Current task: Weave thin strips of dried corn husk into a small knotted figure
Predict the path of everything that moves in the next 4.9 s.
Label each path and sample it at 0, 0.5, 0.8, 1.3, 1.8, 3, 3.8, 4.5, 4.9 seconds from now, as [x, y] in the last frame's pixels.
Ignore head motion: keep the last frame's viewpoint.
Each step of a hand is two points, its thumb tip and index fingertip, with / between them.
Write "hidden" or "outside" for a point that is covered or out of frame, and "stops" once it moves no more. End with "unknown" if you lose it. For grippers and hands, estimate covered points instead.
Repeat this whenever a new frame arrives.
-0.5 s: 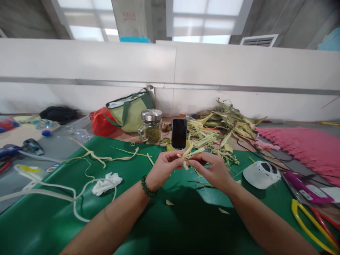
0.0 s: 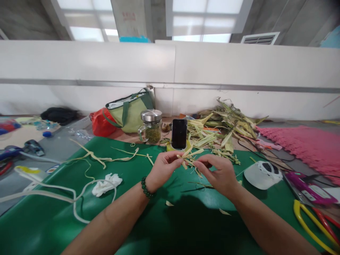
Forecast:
knotted corn husk figure: [186, 159] [187, 162] [188, 162] [184, 159] [186, 166] [184, 157] [182, 155] [185, 162] [186, 161]
left hand: [188, 160]/[188, 157] [193, 164]/[193, 164] [192, 165]/[192, 164] [186, 161]/[187, 158] [188, 170]/[192, 177] [186, 160]/[187, 158] [184, 157]/[184, 156] [192, 165]/[191, 167] [191, 166]/[193, 166]
right hand: [195, 162]/[196, 167] [190, 160]/[192, 163] [199, 157]/[199, 162] [193, 169]/[185, 168] [190, 165]/[188, 166] [193, 163]/[191, 162] [193, 164]/[191, 160] [189, 163]/[185, 165] [188, 160]/[193, 159]

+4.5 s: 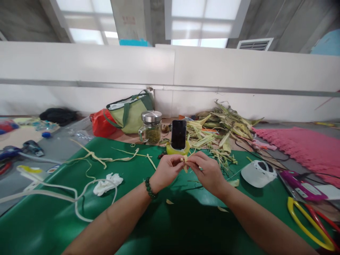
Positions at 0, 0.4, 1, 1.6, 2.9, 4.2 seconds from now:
left hand: [192, 163]/[191, 166] [190, 164]/[192, 165] [190, 157]/[188, 167] [190, 161]/[192, 161] [190, 163]/[184, 161] [195, 161]/[188, 161]
right hand: [188, 162]/[185, 164] [187, 159]/[192, 158] [188, 162]/[186, 164] [194, 164]/[185, 160] [188, 163]/[184, 165] [193, 161]/[190, 166]

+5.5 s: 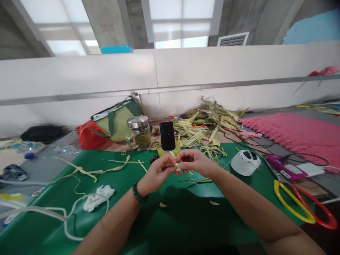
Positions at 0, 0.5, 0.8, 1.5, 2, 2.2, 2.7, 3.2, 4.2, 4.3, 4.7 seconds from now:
right hand: [176, 167]/[177, 164] [174, 165]/[177, 165] [175, 165]/[176, 165] [177, 166]/[177, 166] [174, 166]/[177, 164] [173, 166]/[177, 164] [174, 163]/[178, 163] [174, 167]/[178, 166] [175, 164]/[179, 168] [176, 163]/[180, 168] [176, 159]/[180, 164]

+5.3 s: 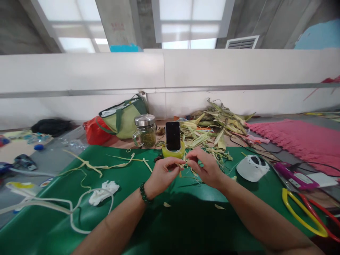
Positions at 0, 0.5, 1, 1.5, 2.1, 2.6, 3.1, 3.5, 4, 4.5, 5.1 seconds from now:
left hand: [182, 167]/[185, 164] [183, 170]/[186, 170] [183, 168]/[184, 173] [185, 168]/[187, 170] [187, 168]/[183, 174] [184, 163]/[181, 171] [182, 162]/[177, 174] [182, 168]/[178, 177] [184, 162]/[182, 176] [179, 163]/[179, 175] [181, 162]/[174, 174]
right hand: [188, 158]/[188, 161] [186, 167]/[186, 170] [181, 166]/[186, 168] [184, 162]/[191, 169] [181, 162]/[188, 172] [180, 162]/[187, 172] [180, 166]/[186, 173] [182, 172]/[192, 178] [180, 167]/[191, 175] [183, 159]/[188, 170] [183, 165]/[195, 173]

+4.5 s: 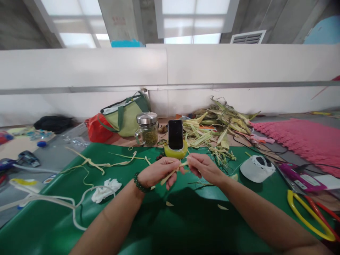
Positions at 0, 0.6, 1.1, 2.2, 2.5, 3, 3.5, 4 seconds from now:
knotted corn husk figure: [181, 165] [182, 166] [185, 166] [183, 181] [181, 177] [178, 167] [181, 160] [180, 161]
left hand: [183, 163]/[182, 175] [185, 162]/[178, 174] [186, 162]/[181, 173] [187, 176]/[180, 186] [187, 168]/[182, 179] [181, 158]/[177, 163] [182, 158]/[178, 158] [182, 155]/[184, 162]
right hand: [187, 159]/[192, 170] [187, 165]/[199, 174] [188, 163]/[194, 171] [187, 181]/[199, 183] [184, 174]/[195, 180] [182, 168]/[181, 170] [185, 160]/[185, 163] [185, 162]/[183, 165]

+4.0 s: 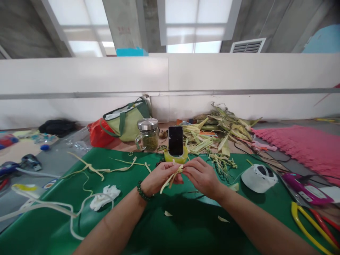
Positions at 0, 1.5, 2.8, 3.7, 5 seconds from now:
left hand: [182, 164]/[184, 170] [184, 164]/[185, 172] [184, 175]/[182, 181] [182, 176]/[175, 186] [183, 168]/[183, 176]
right hand: [184, 170]/[183, 173] [186, 166]/[189, 169] [183, 170]/[192, 182] [182, 179]/[191, 186] [182, 172]/[188, 175]

